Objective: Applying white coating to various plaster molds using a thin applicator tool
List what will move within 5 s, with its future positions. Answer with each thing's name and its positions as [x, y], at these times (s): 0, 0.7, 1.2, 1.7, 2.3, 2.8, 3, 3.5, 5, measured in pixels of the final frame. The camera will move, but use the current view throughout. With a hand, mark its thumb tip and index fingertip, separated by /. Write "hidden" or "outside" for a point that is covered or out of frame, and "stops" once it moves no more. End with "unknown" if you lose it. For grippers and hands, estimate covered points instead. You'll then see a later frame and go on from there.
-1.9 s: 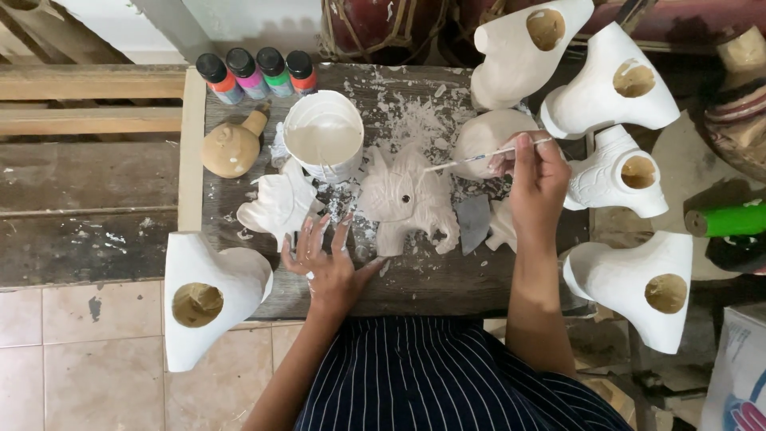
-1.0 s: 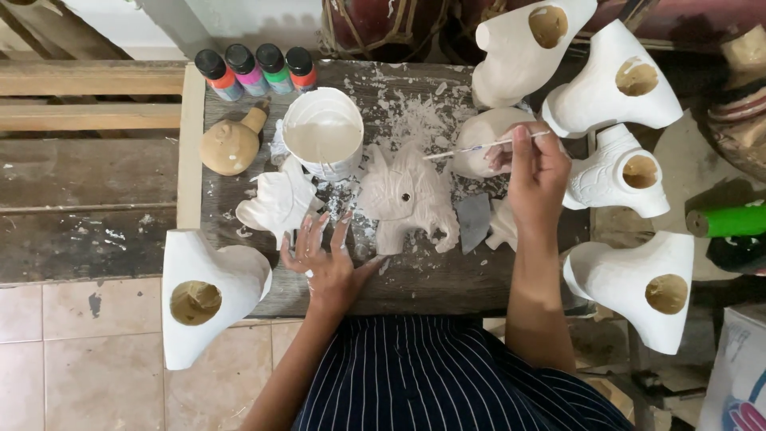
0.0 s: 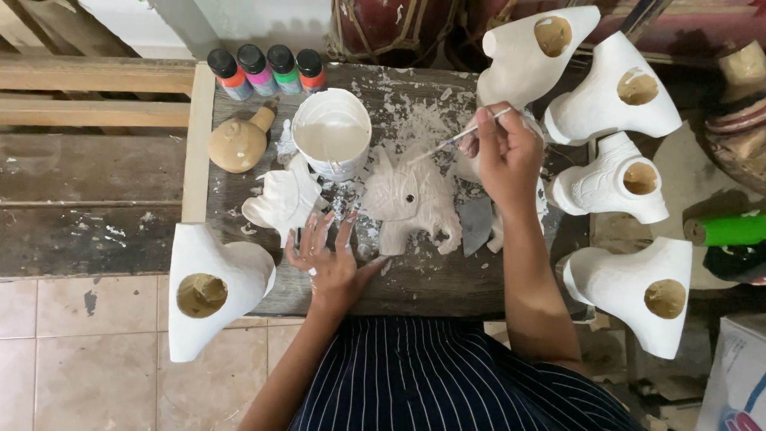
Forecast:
thin white paintbrush: [460, 136] [455, 118] [451, 113] [440, 113] [429, 131] [421, 147] [429, 134] [430, 143] [440, 151]
right hand: [483, 109]/[467, 129] [478, 93]/[465, 113] [464, 91]/[454, 113] [447, 91]/[441, 111] [432, 115]/[430, 134] [430, 135]/[429, 149] [443, 119]/[440, 136] [442, 124]/[437, 145] [447, 132]/[443, 154]

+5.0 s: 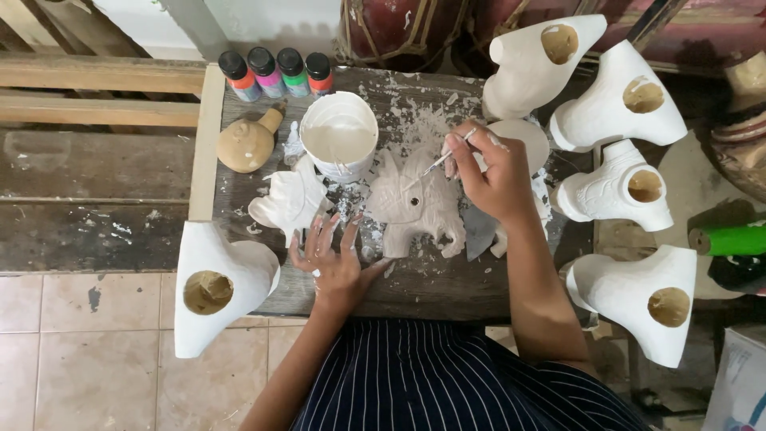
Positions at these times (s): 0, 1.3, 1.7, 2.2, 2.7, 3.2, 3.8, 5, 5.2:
thin white paintbrush: [445, 156] [431, 105] [437, 179] [427, 185] [419, 181] [411, 182] [406, 188] [440, 165] [439, 170]
right hand: [453, 136]/[448, 158] [468, 90]/[448, 95] [458, 165]/[448, 179] [440, 167]/[437, 179] [431, 166]/[431, 175] [417, 169]/[417, 176] [410, 171]/[410, 182] [453, 142]/[454, 162] [453, 139]/[453, 167]

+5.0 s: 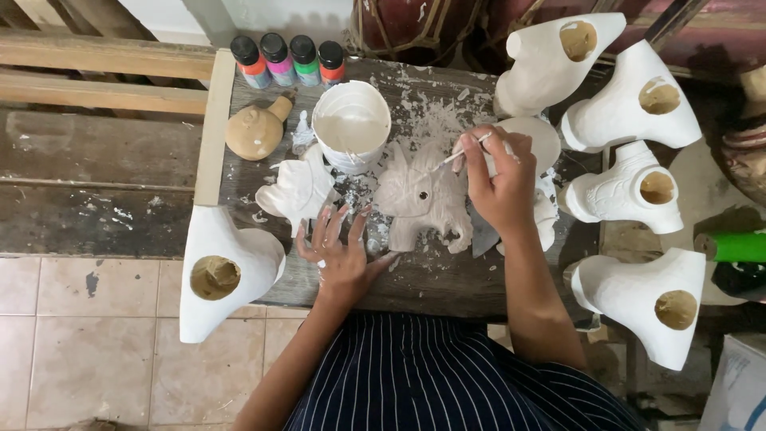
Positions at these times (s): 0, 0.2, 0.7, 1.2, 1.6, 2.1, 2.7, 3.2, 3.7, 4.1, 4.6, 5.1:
thin white paintbrush: [452, 158] [452, 164] [450, 145] [447, 146] [449, 142] [454, 144] [452, 146] [437, 146] [433, 163] [420, 163] [472, 160] [480, 186]
right hand: [467, 135]/[467, 156] [468, 132]/[466, 161] [464, 118]/[460, 144] [454, 120]/[451, 142] [457, 119]/[453, 137] [457, 122]/[453, 149] [445, 131]/[445, 151] [442, 136]/[440, 142] [437, 141]/[437, 153] [431, 149]/[431, 157] [484, 147]/[470, 165] [502, 161]/[485, 183]

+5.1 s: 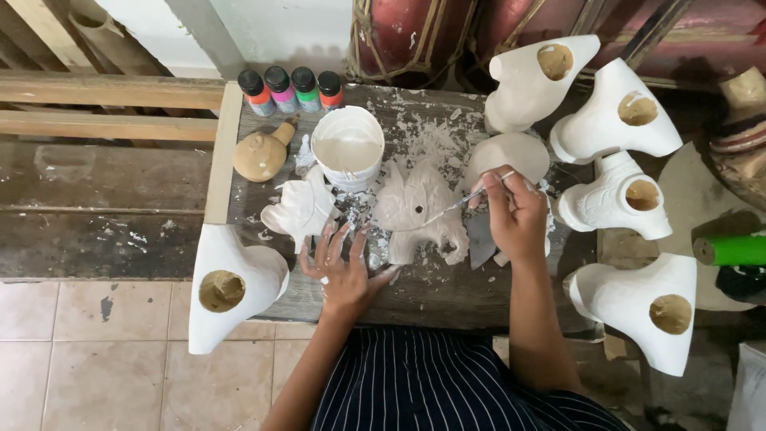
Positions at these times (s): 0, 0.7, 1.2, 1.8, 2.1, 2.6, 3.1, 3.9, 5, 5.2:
thin white paintbrush: [468, 199] [491, 180] [493, 182] [501, 180] [505, 181] [506, 177] [502, 177] [489, 180] [490, 193] [494, 203]
right hand: [487, 175]/[473, 195] [524, 174]/[505, 185] [529, 173]/[513, 185] [530, 173]/[516, 182] [533, 168]/[514, 178] [536, 170]/[521, 175] [534, 156]/[519, 181] [514, 155]/[500, 172] [517, 177]/[498, 187] [529, 187]/[507, 201]

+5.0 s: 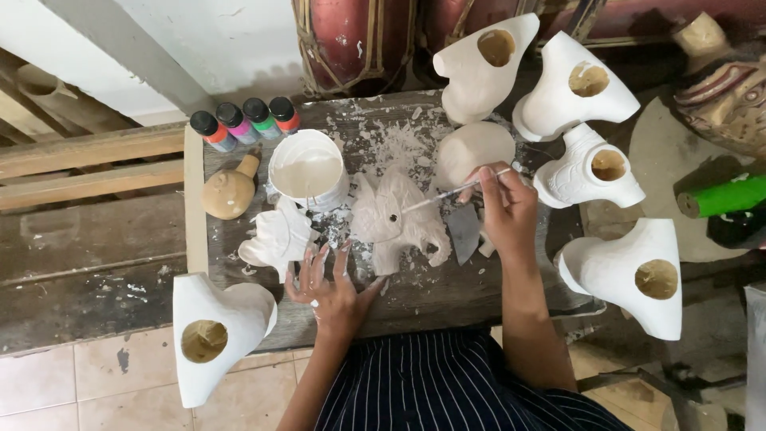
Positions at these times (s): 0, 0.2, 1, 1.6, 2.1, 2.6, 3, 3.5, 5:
thin white paintbrush: [456, 190] [462, 199] [476, 212] [464, 222] [458, 240] [476, 224] [467, 190] [470, 201] [476, 203]
right hand: [479, 169]/[464, 182] [493, 178]/[475, 195] [511, 200]/[490, 210] [492, 214]/[472, 223] [490, 236]/[472, 243] [507, 222]/[487, 232] [494, 191]/[477, 195] [494, 185]/[479, 196] [499, 186]/[487, 201]

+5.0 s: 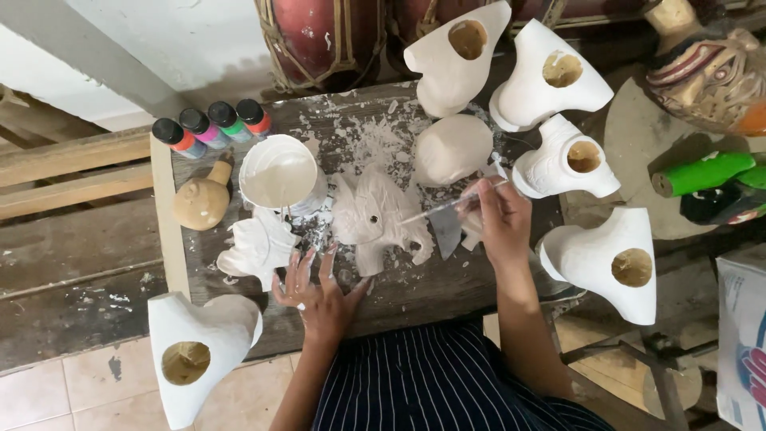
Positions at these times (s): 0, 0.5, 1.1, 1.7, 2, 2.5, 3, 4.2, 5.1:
thin white paintbrush: [455, 201] [455, 208] [474, 211] [477, 213] [471, 205] [464, 203] [454, 205] [441, 195] [437, 178]
right hand: [477, 184]/[466, 199] [488, 185]/[472, 202] [506, 190]/[493, 212] [509, 186]/[493, 209] [501, 184]/[482, 206] [491, 182]/[475, 202] [482, 184]/[464, 203] [469, 171]/[452, 188] [466, 159]/[448, 174]

